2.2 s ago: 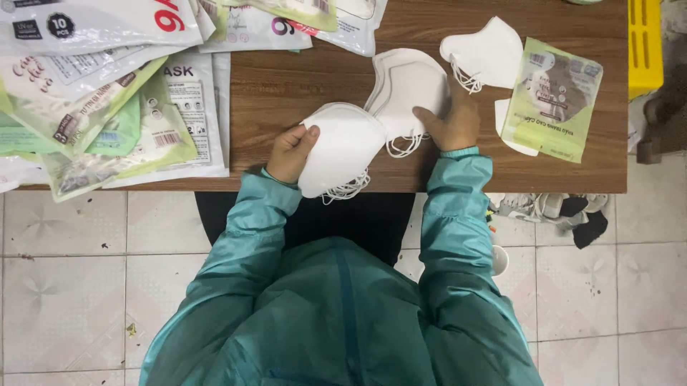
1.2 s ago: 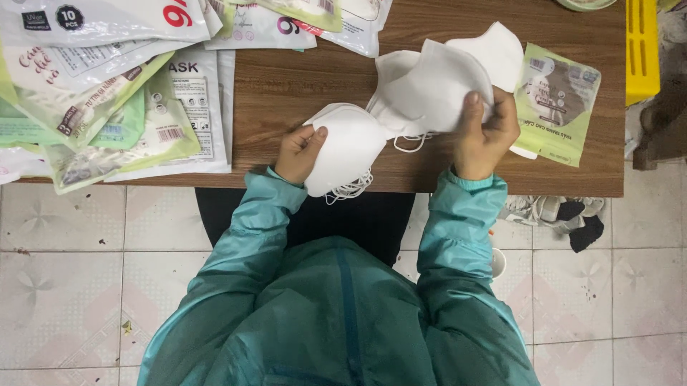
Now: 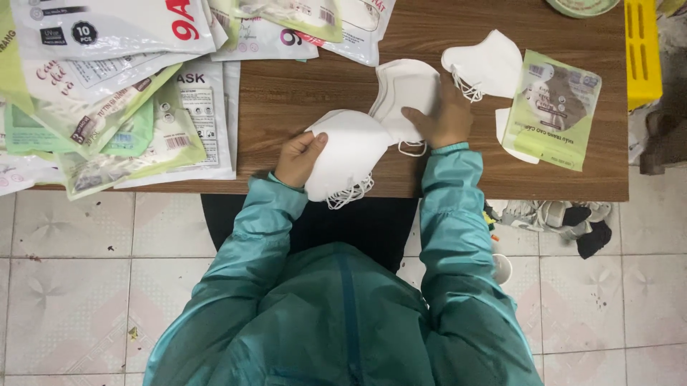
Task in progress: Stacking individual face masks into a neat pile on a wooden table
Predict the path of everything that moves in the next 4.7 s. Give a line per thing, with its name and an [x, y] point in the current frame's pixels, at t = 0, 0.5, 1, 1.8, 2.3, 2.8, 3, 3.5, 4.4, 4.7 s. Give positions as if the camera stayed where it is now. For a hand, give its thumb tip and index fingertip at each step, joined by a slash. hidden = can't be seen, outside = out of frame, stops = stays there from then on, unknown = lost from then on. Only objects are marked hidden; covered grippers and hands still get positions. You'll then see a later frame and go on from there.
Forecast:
stack of white face masks: [346, 152] [345, 154] [346, 153] [336, 151] [339, 155] [345, 154] [345, 154] [345, 154] [329, 153] [344, 151]
white face mask: [411, 102] [410, 103] [408, 103] [383, 139] [330, 156] hidden hidden hidden hidden hidden
white face mask: hidden hidden hidden hidden [388, 95] [388, 95] [388, 95] [390, 102] [355, 137] [341, 147]
right hand: [404, 110]/[442, 73] [405, 114]/[441, 77] [408, 110]/[433, 77] [417, 112]/[422, 103] [351, 132]/[355, 123] [385, 104]/[388, 98] [409, 94]/[433, 76] [408, 104]/[444, 68] [400, 107]/[404, 102] [374, 123]/[378, 119]

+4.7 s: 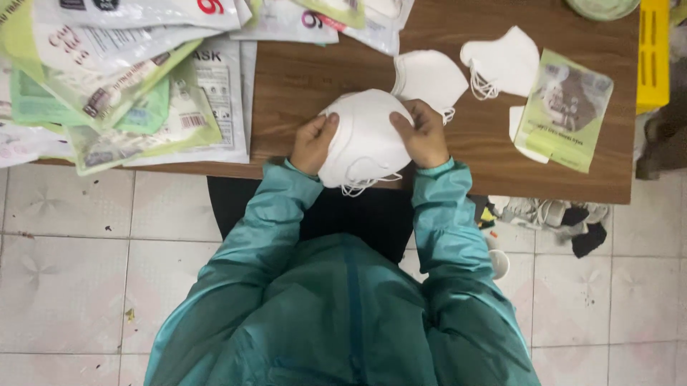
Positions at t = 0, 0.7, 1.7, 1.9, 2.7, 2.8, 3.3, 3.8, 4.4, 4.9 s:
stack of white face masks: [360, 139] [350, 133] [364, 138] [363, 139] [353, 128] [342, 125] [311, 115] [309, 114] [335, 125] [340, 127]
pile of white face masks: [429, 80] [429, 80] [429, 80] [429, 80] [429, 80] [429, 80] [429, 80] [429, 80] [481, 41] [488, 40]
small pile of white face masks: [505, 61] [505, 61] [505, 61] [505, 61] [505, 61] [505, 61] [505, 61] [505, 61] [538, 39] [545, 37]
thin stack of white face masks: hidden hidden hidden hidden hidden hidden [360, 139] [364, 113] [424, 83] [434, 81]
white face mask: [434, 81] [410, 124] [364, 139] hidden hidden hidden hidden hidden hidden hidden
white face mask: hidden hidden [423, 84] [421, 83] [436, 109] [393, 127] [311, 109] hidden hidden hidden
left hand: [334, 114]/[341, 125] [337, 112]/[345, 118] [345, 126]/[346, 115] [345, 127]/[345, 116] [330, 118]/[334, 106] [326, 120]/[330, 109] [283, 103]/[286, 90] [284, 101]/[291, 87] [310, 113]/[309, 105] [316, 114]/[315, 105]
right hand: [392, 113]/[396, 110] [438, 97]/[443, 89] [428, 79]/[457, 57] [425, 81]/[455, 56] [462, 88]/[475, 83] [419, 102]/[430, 93] [364, 123]/[371, 107] [345, 151]/[348, 124] [405, 99]/[454, 50] [429, 82]/[470, 44]

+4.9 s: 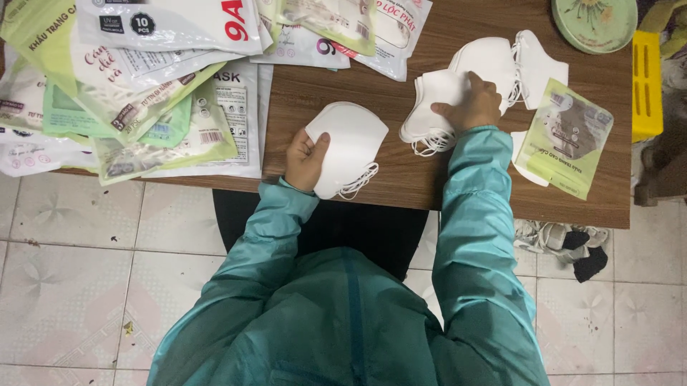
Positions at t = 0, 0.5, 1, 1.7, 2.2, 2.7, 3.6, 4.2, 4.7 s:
white face mask: [435, 104] [434, 104] [435, 104] [382, 127] [364, 146] [343, 152] hidden hidden hidden
right hand: [431, 107]/[470, 73] [428, 109]/[464, 86] [430, 108]/[460, 89] [378, 143]/[392, 103] [377, 136]/[378, 111] [347, 145]/[356, 116] [425, 108]/[463, 76] [426, 111]/[464, 72] [435, 108]/[455, 84]

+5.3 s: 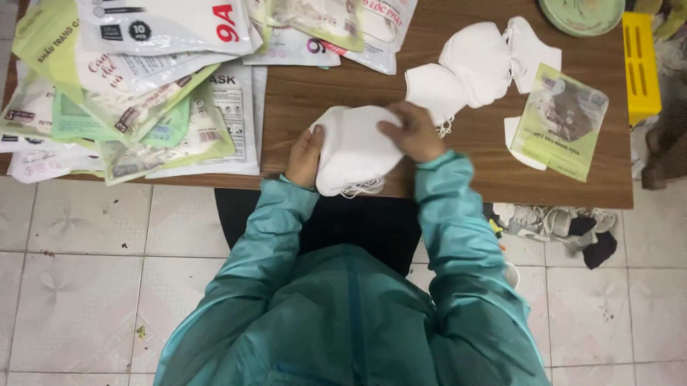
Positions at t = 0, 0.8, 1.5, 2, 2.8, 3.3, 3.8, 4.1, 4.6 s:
stack of white face masks: [341, 150] [341, 164] [338, 176] [349, 175] [337, 159] [332, 160] stops
left hand: [319, 124]/[325, 122] [312, 125]/[300, 99] [289, 125]/[332, 144] [289, 127]/[324, 112] [319, 132]/[318, 134] [312, 125]/[323, 129] [313, 129]/[319, 129] [313, 127]/[318, 124] [316, 129]/[322, 129]
right hand: [380, 128]/[384, 111] [357, 159]/[359, 134] [385, 138]/[381, 121] [369, 171]/[373, 132] [366, 165]/[365, 145] [365, 159]/[366, 135] [368, 157]/[362, 144] [359, 163]/[358, 146] [363, 160]/[359, 143]

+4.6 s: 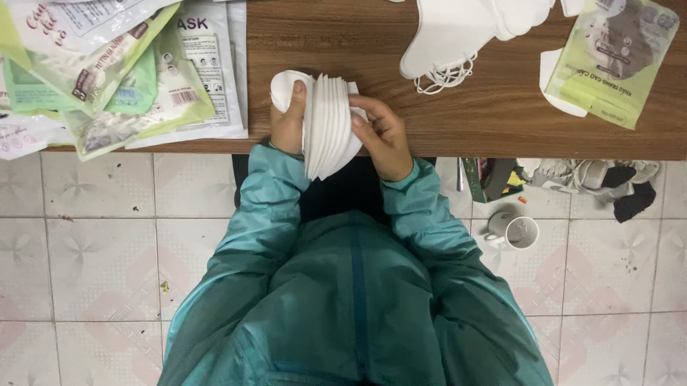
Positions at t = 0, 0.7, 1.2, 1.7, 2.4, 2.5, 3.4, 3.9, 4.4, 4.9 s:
left hand: [301, 80]/[310, 78] [299, 82]/[304, 81] [296, 79]/[302, 83] [296, 78]/[301, 83] [297, 78]/[303, 84] [296, 80]/[301, 85] [298, 78]/[303, 86] [299, 77]/[303, 88] [300, 79]/[305, 90] [309, 83]/[313, 97]
right hand: [357, 117]/[352, 96] [363, 109]/[355, 93] [361, 109]/[354, 95] [355, 110]/[354, 82] [351, 116]/[349, 92] [351, 111]/[349, 83] [353, 115]/[347, 98] [347, 119]/[352, 82] [342, 126]/[345, 95] [346, 132]/[369, 76]

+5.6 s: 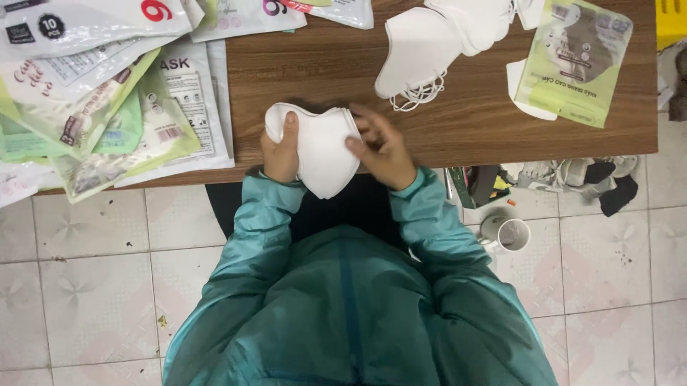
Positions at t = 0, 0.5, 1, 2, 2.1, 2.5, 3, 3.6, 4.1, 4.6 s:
stack of white face masks: [322, 147] [323, 148] [324, 148] [320, 154] [319, 156] [322, 158] [325, 157] [332, 143] [351, 139] outside
pile of white face masks: [476, 21] [476, 21] [476, 21] outside outside outside stops
small pile of white face masks: [529, 12] [529, 12] [529, 12] [529, 12] [529, 12] outside outside outside stops
thin stack of white face masks: [415, 50] [408, 49] [391, 50] outside outside outside stops
left hand: [291, 112]/[295, 123] [291, 115]/[298, 120] [291, 114]/[300, 118] [289, 118]/[297, 124] [288, 120]/[295, 125] [294, 120]/[298, 134] [295, 124]/[301, 132] [302, 108]/[304, 114] [325, 107]/[325, 108] [309, 111]/[297, 93]
right hand: [344, 141]/[354, 107] [406, 72]/[443, 22] [392, 74]/[426, 13] outside outside outside outside [356, 126]/[347, 95] [358, 141]/[354, 116] outside

